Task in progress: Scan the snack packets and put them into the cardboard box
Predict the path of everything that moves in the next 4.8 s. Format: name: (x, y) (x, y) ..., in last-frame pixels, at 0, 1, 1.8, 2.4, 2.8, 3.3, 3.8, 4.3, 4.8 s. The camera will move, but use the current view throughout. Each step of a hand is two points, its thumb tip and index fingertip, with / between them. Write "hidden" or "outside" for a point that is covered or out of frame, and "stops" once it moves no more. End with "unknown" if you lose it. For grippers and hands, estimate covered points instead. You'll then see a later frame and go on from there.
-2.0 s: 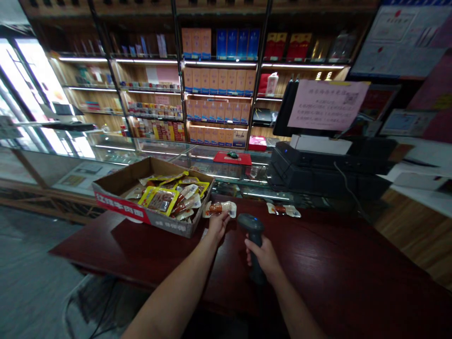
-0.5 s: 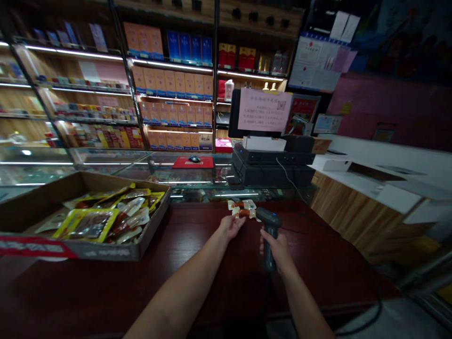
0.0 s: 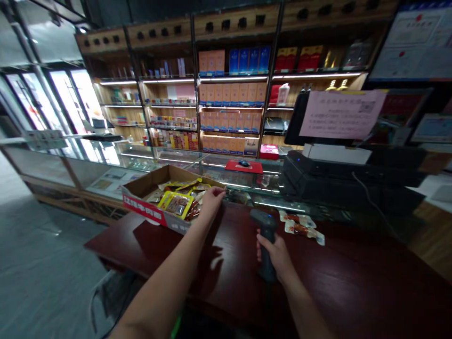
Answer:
dark gray handheld barcode scanner: (267, 239) (262, 239) (260, 241) (314, 252) (354, 260) (335, 253) (287, 244) (271, 252) (271, 251)
white-edged sausage snack packet: hidden (224, 197) (228, 203) (273, 209) (310, 217) (301, 221) stops
white-edged sausage snack packet: hidden hidden hidden (243, 226) (243, 226) (243, 226) (240, 231) (233, 219) (232, 218)
left hand: (224, 194)/(223, 193) (222, 204)/(226, 193) (223, 205)/(228, 201) (270, 216)/(272, 212) (306, 222)/(304, 218) (286, 220)/(283, 212) (232, 237)/(229, 230) (230, 222)/(227, 215) (229, 222)/(226, 215)
right hand: (257, 233)/(259, 232) (252, 235)/(254, 232) (251, 238)/(252, 236) (303, 242)/(304, 242) (340, 247)/(338, 248) (324, 244)/(322, 244) (277, 238)/(277, 236) (260, 246)/(263, 244) (260, 246)/(263, 244)

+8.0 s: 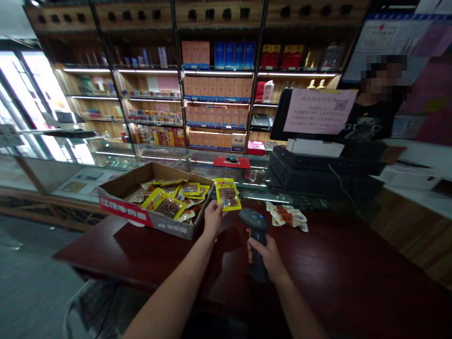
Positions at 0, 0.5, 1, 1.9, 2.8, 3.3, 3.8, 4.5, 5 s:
dark gray handheld barcode scanner: (257, 239) (255, 243) (269, 238) (302, 237) (248, 233) (249, 238) (249, 239) (249, 247) (249, 245)
small yellow snack packet: (227, 195) (227, 204) (239, 204) (264, 210) (259, 211) stops
small yellow snack packet: hidden hidden hidden hidden (192, 191) (195, 191) (200, 191) (223, 207) (223, 208)
left hand: (223, 203)/(218, 209) (224, 211)/(220, 216) (234, 208)/(229, 214) (254, 212)/(256, 210) (194, 195)/(187, 192) (198, 190)/(190, 190) (196, 185)/(193, 186) (217, 207)/(215, 212) (218, 208)/(216, 212)
right hand: (249, 237)/(248, 232) (245, 240)/(246, 237) (260, 234)/(260, 232) (293, 230)/(291, 228) (240, 229)/(241, 227) (240, 233)/(241, 231) (240, 235)/(241, 232) (239, 243)/(241, 239) (239, 243)/(241, 241)

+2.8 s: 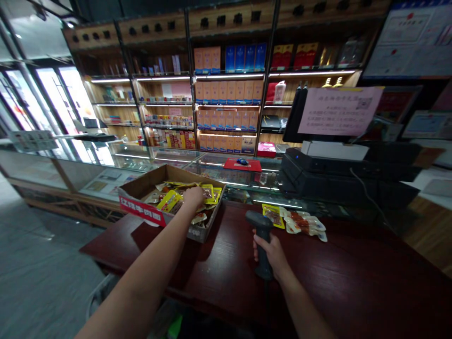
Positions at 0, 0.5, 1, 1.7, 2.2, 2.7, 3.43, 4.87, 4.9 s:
dark gray handheld barcode scanner: (262, 239) (263, 244) (263, 246) (264, 254) (263, 252) (312, 243) (315, 242) (264, 245) (263, 245)
small yellow snack packet: (204, 193) (207, 193) (212, 193) (235, 211) (235, 211) (272, 212) (274, 216) stops
small yellow snack packet: hidden hidden hidden (211, 194) (211, 194) (211, 194) (211, 194) (218, 189) (218, 187)
left hand: (206, 198)/(199, 194) (209, 192)/(202, 192) (208, 187)/(205, 188) (229, 210)/(227, 215) (230, 211)/(227, 215) (266, 207)/(261, 209) (260, 202)/(259, 200) (213, 187)/(212, 188) (214, 186)/(213, 187)
right hand: (253, 234)/(254, 232) (254, 239)/(255, 236) (254, 241)/(254, 237) (253, 249)/(254, 245) (253, 249)/(254, 247) (300, 233)/(301, 235) (303, 233)/(302, 235) (253, 239)/(255, 236) (253, 239)/(255, 237)

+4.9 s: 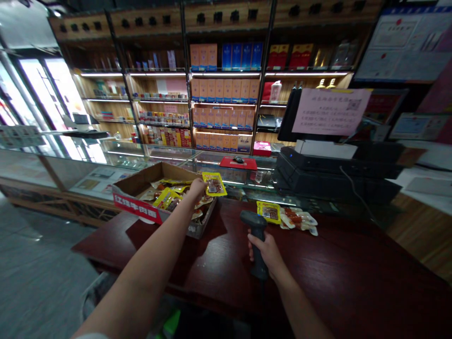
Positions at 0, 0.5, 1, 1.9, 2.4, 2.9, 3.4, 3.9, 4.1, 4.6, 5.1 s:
dark gray handheld barcode scanner: (257, 239) (251, 236) (250, 235) (329, 241) (311, 239) (263, 234) (261, 236) (269, 237) (271, 239) (260, 247) (263, 245)
small yellow snack packet: (214, 185) (222, 192) (222, 193) (283, 209) stops
left hand: (209, 183)/(209, 184) (216, 193)/(211, 194) (217, 193)/(211, 195) (278, 203)/(274, 203) (262, 201)/(261, 201) (190, 173)/(190, 171) unknown
right hand: (247, 233)/(249, 231) (241, 232)/(242, 229) (240, 231)/(241, 229) (318, 232)/(316, 232) (299, 231)/(299, 230) (253, 228)/(255, 227) (252, 230)/(254, 229) (260, 230)/(261, 229) (261, 232)/(262, 231) (251, 241)/(252, 240) (253, 237)/(254, 237)

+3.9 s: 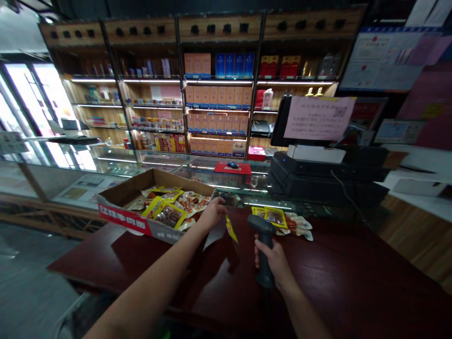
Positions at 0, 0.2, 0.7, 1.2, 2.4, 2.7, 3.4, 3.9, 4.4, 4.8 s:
dark gray handheld barcode scanner: (264, 245) (265, 247) (255, 256) (258, 253) (253, 260) (264, 257) (337, 255) (306, 248) (258, 247) (252, 249)
small yellow snack packet: (230, 227) (234, 228) (232, 229) (233, 227) (225, 216) (228, 215) (287, 214) (278, 216) stops
left hand: (220, 211)/(227, 213) (223, 219)/(229, 218) (224, 228)/(221, 232) (228, 226)/(223, 227) (220, 217)/(217, 220) (224, 215)/(221, 220) (280, 212)/(278, 213) (257, 207)/(257, 208) (176, 188)/(169, 189) (178, 199)/(171, 195)
right hand: (254, 238)/(256, 236) (255, 240)/(257, 239) (245, 250)/(246, 248) (247, 246)/(249, 245) (242, 253)/(245, 253) (255, 249)/(256, 247) (324, 242)/(322, 244) (294, 240)/(294, 240) (248, 239)/(250, 239) (242, 242)/(245, 242)

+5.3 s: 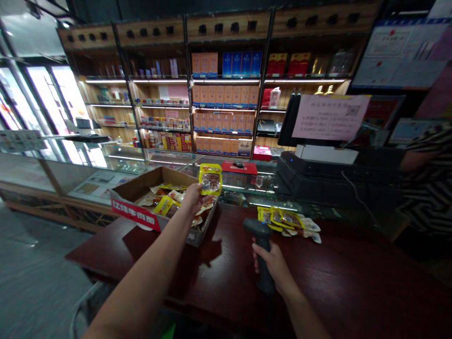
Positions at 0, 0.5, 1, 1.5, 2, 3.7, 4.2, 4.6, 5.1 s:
dark gray handheld barcode scanner: (262, 250) (256, 251) (253, 253) (279, 250) (339, 255) (261, 244) (265, 245) (260, 246) (273, 242)
small yellow snack packet: (210, 180) (227, 211) (228, 213) (243, 214) (300, 212) (292, 215) stops
left hand: (203, 184)/(204, 184) (223, 219)/(223, 220) (224, 217)/(224, 218) (236, 216)/(236, 217) (285, 210)/(287, 210) unknown
right hand: (252, 242)/(254, 241) (245, 247)/(248, 243) (243, 247)/(246, 247) (267, 243)/(269, 241) (324, 243)/(324, 243) (250, 237)/(253, 236) (255, 238)/(257, 238) (250, 239)/(253, 238) (263, 237)/(264, 234)

